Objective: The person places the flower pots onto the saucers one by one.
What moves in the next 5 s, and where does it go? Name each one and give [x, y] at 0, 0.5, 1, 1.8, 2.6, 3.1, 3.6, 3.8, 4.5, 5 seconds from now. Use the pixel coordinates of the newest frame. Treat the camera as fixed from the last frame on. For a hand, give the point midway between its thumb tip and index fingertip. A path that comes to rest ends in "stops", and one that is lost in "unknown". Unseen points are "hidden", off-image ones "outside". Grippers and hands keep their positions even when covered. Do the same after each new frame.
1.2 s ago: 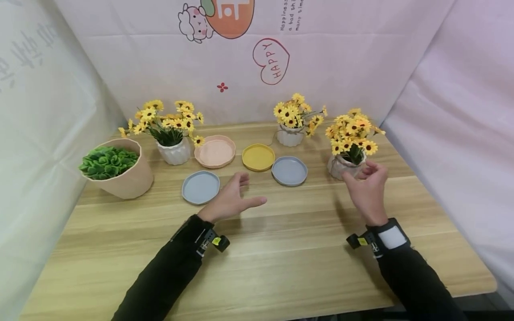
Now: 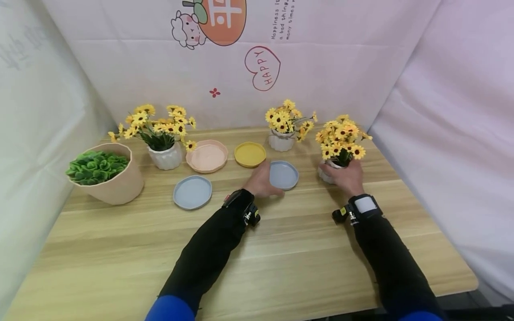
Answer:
blue-grey saucer: [282, 176] [282, 176] [271, 181] [239, 199] stops
white pot of orange-yellow daisies: [339, 152] [339, 152] [338, 152] [335, 153] [314, 159] [300, 164] [290, 167] [286, 168] [276, 170] [262, 166]
left hand: [283, 175] [285, 173] [274, 178] [241, 198] stops
right hand: [338, 160] [339, 159] [337, 159] [336, 161] [320, 168] [307, 173] [294, 176] [289, 177] [281, 179] [261, 177]

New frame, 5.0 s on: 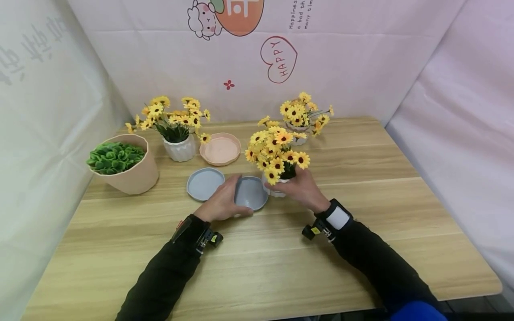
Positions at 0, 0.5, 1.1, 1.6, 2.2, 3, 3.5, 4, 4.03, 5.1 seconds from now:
blue-grey saucer: [251, 193] [248, 197] [247, 201] [247, 202] [249, 205] [252, 205] [264, 205] [278, 205] [279, 206] [305, 203]
white pot of orange-yellow daisies: [277, 160] [255, 166] [246, 173] [246, 173] [246, 173] [250, 174] [263, 173] [278, 172] [280, 172] [308, 171]
left hand: [252, 192] [254, 188] [255, 192] [256, 192] [257, 191] [260, 190] [273, 188] [288, 186] [288, 186] [314, 185]
right hand: [275, 172] [257, 177] [245, 180] [244, 181] [248, 189] [255, 190] [269, 189] [285, 189] [286, 189] [312, 186]

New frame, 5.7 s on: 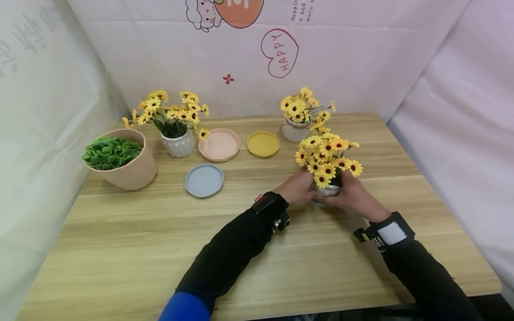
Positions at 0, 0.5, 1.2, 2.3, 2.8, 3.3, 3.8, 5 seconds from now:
blue-grey saucer: [323, 200] [340, 195] [360, 191] [359, 187] stops
white pot of orange-yellow daisies: [327, 167] [347, 162] [369, 159] stops
yellow saucer: [263, 144] [263, 144] [263, 144] [263, 144] [263, 144] [266, 143] [267, 144] [268, 160]
left hand: [329, 185] [345, 187] [359, 186] [284, 159] [264, 154] [265, 146] [268, 143] [267, 159]
right hand: [330, 182] [348, 179] [366, 176] [338, 190] [306, 144] [305, 124] [301, 116] [305, 118]

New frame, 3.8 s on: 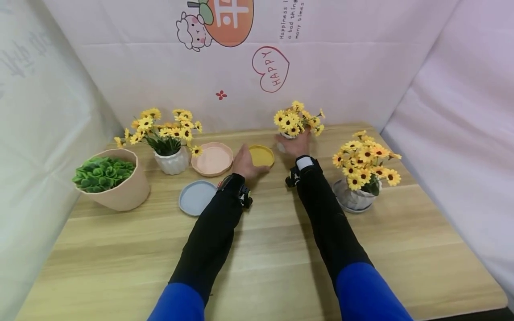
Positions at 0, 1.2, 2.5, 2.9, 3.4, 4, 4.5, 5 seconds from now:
yellow saucer: [259, 158] [260, 175] hidden [249, 204] [248, 204] [247, 204] hidden hidden
white pot of yellow daisies: [293, 128] [293, 127] [293, 127] [292, 128] [290, 132] [288, 139] [288, 145] [288, 151]
left hand: [263, 155] [262, 172] unknown
right hand: [295, 127] [298, 129] [291, 129] [288, 130] [286, 132] [281, 141] [281, 148] [281, 156]

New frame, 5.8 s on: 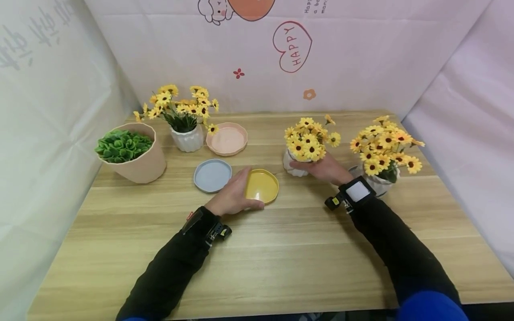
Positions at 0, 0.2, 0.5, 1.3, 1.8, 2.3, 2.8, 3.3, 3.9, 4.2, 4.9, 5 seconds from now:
white pot of yellow daisies: [304, 147] [304, 150] [304, 156] [306, 169] [306, 172] [303, 168] [283, 162] [265, 168] stops
right hand: [298, 150] [298, 153] [299, 159] [298, 179] [297, 180] [295, 176] [276, 173] [258, 172] [255, 177] [257, 180] [262, 185] [262, 186]

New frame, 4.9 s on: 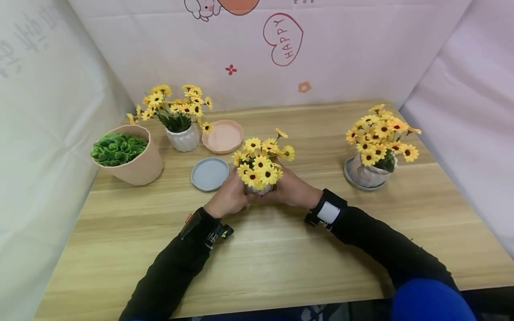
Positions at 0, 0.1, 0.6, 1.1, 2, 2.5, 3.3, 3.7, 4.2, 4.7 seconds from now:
yellow saucer: hidden hidden hidden [278, 181] [296, 169] [302, 158] [306, 147] stops
white pot of yellow daisies: [260, 167] [260, 167] [266, 163] [280, 155] [301, 142] [307, 132] [313, 122] stops
left hand: [264, 180] [264, 180] [268, 176] [283, 171] [300, 153] [307, 144] [311, 135] [312, 134] [289, 137] [226, 146]
right hand: [259, 182] [259, 182] [264, 177] [278, 174] [301, 160] [306, 150] [312, 139] [313, 139] [313, 150] [247, 171]

